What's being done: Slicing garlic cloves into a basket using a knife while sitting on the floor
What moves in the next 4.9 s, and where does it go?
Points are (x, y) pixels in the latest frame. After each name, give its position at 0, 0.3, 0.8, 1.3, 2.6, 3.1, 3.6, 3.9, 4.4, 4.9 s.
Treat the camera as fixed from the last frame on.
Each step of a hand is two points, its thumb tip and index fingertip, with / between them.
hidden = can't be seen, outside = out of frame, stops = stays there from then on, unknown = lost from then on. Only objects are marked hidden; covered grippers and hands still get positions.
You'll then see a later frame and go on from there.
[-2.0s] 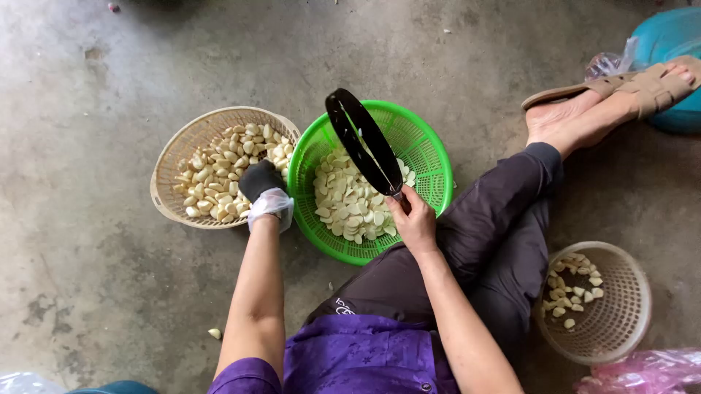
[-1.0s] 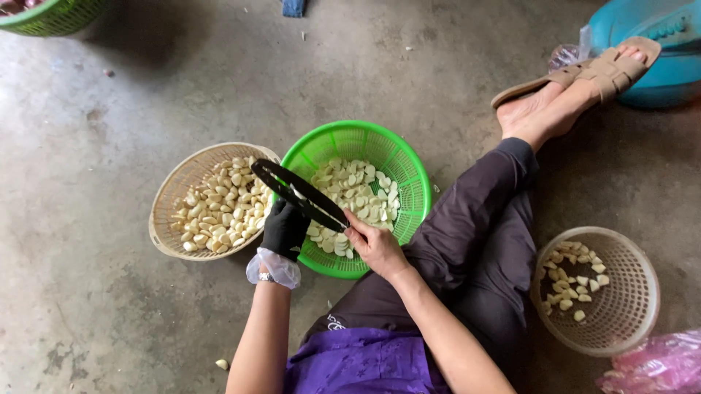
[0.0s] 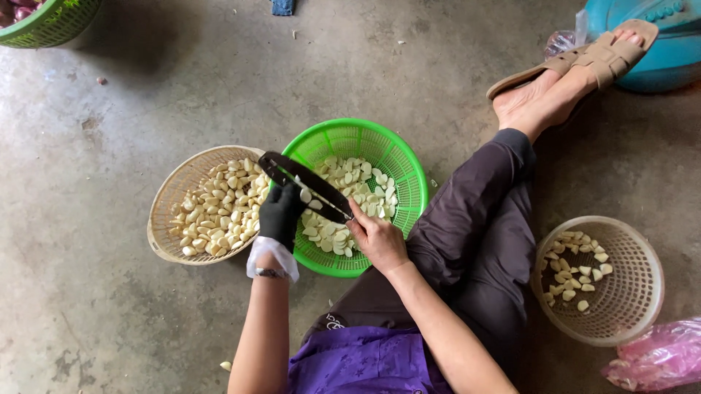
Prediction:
black slotted slicing knife: (307, 187) (303, 189) (323, 168) (322, 172) (307, 184) (306, 188) (312, 177) (331, 163) (320, 171) (301, 192)
peeled garlic clove: hidden hidden hidden hidden hidden hidden hidden hidden (257, 190) (292, 186)
left hand: (293, 186)/(291, 187) (287, 184)/(290, 188) (243, 201)/(245, 204) (260, 196)/(255, 197) (289, 200)/(288, 202) (289, 184)/(286, 182) (329, 221)/(330, 209) (266, 191)/(263, 186) (261, 195)/(256, 189) (289, 191)/(286, 191)
right hand: (348, 223)/(349, 199) (348, 223)/(348, 198) (360, 212)/(369, 195) (357, 214)/(367, 201) (350, 223)/(351, 198) (349, 223)/(350, 198) (355, 217)/(359, 188) (364, 211)/(373, 186) (353, 212)/(359, 188) (346, 227)/(344, 206)

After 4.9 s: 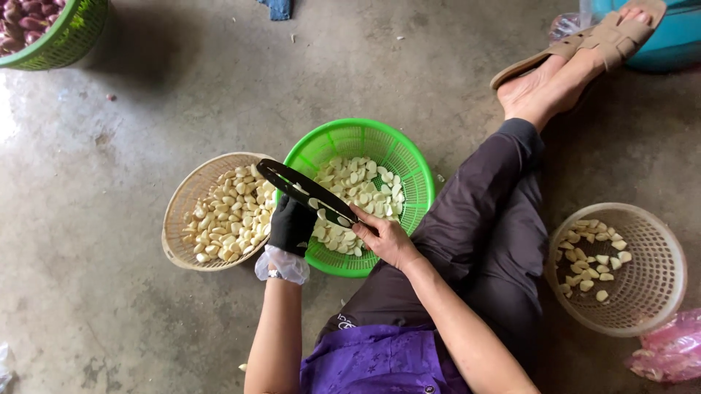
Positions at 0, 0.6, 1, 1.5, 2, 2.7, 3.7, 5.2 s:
black slotted slicing knife: (308, 194) (313, 187) (314, 188) (315, 189) (313, 181) (334, 162) (306, 198) (313, 191)
left hand: (296, 193)/(293, 193) (289, 190)/(289, 184) (292, 185)/(291, 184) (291, 182)/(291, 182) (345, 202)/(338, 194) (270, 188)/(266, 188) (293, 200)/(295, 196) (294, 184)/(295, 188)
right hand: (354, 226)/(351, 206) (357, 222)/(357, 197) (356, 224)/(356, 198) (356, 222)/(358, 194) (363, 215)/(362, 193) (368, 209)/(377, 194) (356, 232)/(352, 207) (357, 225)/(358, 197)

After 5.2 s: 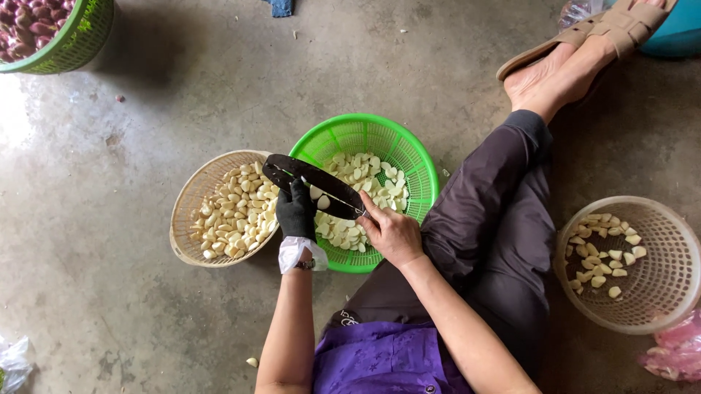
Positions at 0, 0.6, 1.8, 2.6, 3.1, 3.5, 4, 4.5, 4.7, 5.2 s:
black slotted slicing knife: (313, 186) (312, 187) (316, 182) (306, 190) (312, 183) (312, 186) (315, 178) (332, 158) (323, 168) (304, 193)
peeled garlic clove: hidden hidden hidden hidden hidden hidden hidden hidden (256, 189) (301, 192)
left hand: (296, 179)/(297, 184) (308, 192)/(302, 187) (273, 207)/(271, 203) (302, 202)/(301, 199) (305, 203)/(295, 187) (298, 186)/(297, 184) (332, 198)/(322, 194) (269, 196)/(262, 195) (259, 189)/(253, 187) (302, 198)/(304, 199)
right hand: (358, 220)/(359, 191) (358, 218)/(357, 191) (358, 217)/(361, 192) (357, 222)/(352, 198) (359, 218)/(356, 193) (358, 219)/(355, 195) (361, 212)/(360, 187) (367, 203)/(371, 179) (360, 207)/(361, 186) (357, 226)/(351, 203)

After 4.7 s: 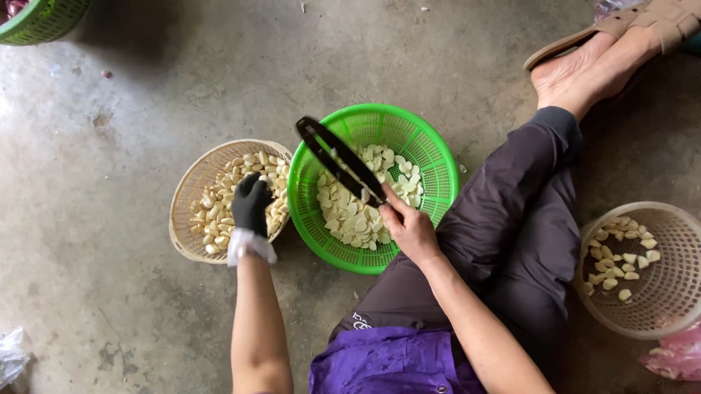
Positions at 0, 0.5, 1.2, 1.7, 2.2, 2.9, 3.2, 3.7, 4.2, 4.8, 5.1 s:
black slotted slicing knife: (341, 162) (320, 189) (327, 183) (334, 177) (332, 180) (327, 181) (348, 158) (343, 162) (345, 167) (318, 196) (319, 194)
peeled garlic clove: (263, 178) (314, 185) (313, 175) (322, 181) (316, 170) hidden hidden hidden hidden hidden hidden
left hand: (266, 178)/(259, 175) (315, 192)/(316, 192) (322, 192)/(312, 188) (314, 194)/(307, 192) (300, 182)/(302, 174) (313, 181)/(310, 179) (279, 189)/(281, 191) (274, 199)/(269, 204) (274, 196)/(266, 195) (293, 189)/(292, 188) (307, 196)/(304, 193)
right hand: (380, 207)/(381, 183) (376, 226)/(370, 201) (378, 222)/(374, 198) (382, 218)/(377, 194) (381, 219)/(377, 193) (380, 218)/(377, 193) (390, 206)/(396, 179) (384, 208)/(390, 182) (384, 211)/(388, 183) (371, 227)/(364, 207) (373, 226)/(366, 203)

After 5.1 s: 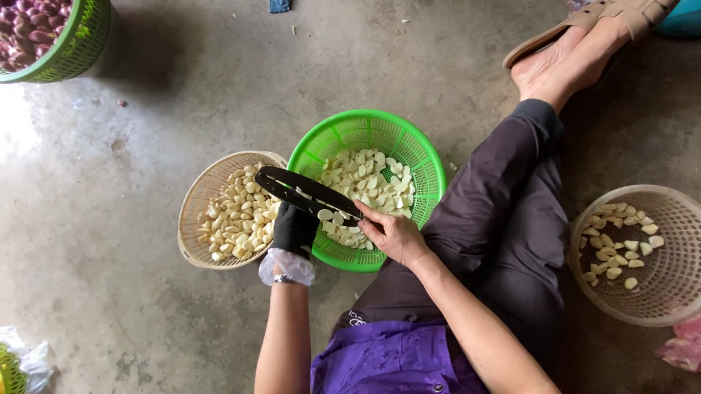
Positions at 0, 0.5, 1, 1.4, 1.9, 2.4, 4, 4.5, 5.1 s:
black slotted slicing knife: (309, 196) (313, 193) (318, 187) (315, 192) (316, 184) (327, 170) (311, 186) (316, 180) (309, 192)
left hand: (302, 201)/(299, 199) (316, 203)/(313, 196) (302, 188)/(298, 184) (294, 185)/(296, 184) (331, 196)/(324, 191) (268, 220)/(258, 218) (284, 193)/(291, 191) (313, 200)/(313, 197) (303, 201)/(299, 193)
right hand: (362, 224)/(354, 202) (366, 221)/(359, 197) (367, 217)/(362, 192) (364, 218)/(359, 193) (366, 215)/(362, 188) (369, 208)/(371, 182) (362, 218)/(357, 195) (365, 214)/(363, 198) (364, 222)/(359, 198)

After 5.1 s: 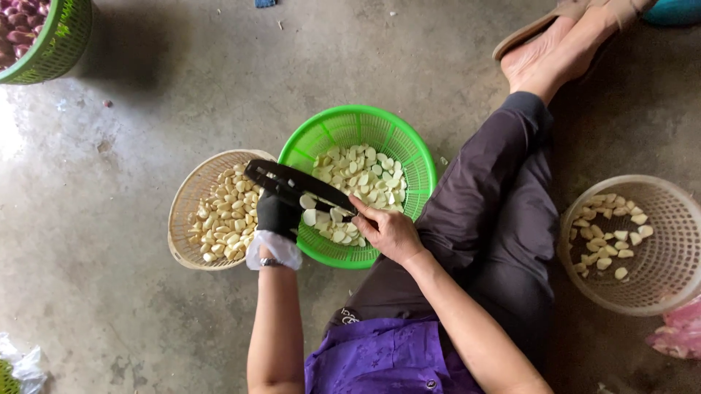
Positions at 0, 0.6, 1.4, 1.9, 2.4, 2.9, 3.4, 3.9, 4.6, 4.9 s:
black slotted slicing knife: (301, 190) (309, 187) (339, 153) (338, 151) (335, 151) (328, 156) (324, 163) (310, 179) stops
peeled garlic clove: hidden hidden hidden hidden hidden hidden (265, 194) (296, 170) stops
left hand: (296, 198)/(292, 191) (281, 184)/(279, 182) (232, 242)/(223, 242) (211, 211)/(206, 227) (242, 175)/(234, 166) (259, 218)/(253, 217) (269, 196)/(264, 192) (285, 181)/(282, 178) (295, 171)/(289, 166) (282, 166)/(281, 162)
right hand: (357, 219)/(352, 195) (359, 216)/(353, 191) (379, 215)/(383, 176) (370, 210)/(378, 180) (367, 207)/(376, 180) (362, 209)/(367, 185) (363, 211)/(366, 184) (363, 219)/(356, 195) (362, 212)/(358, 185) (363, 214)/(358, 187)

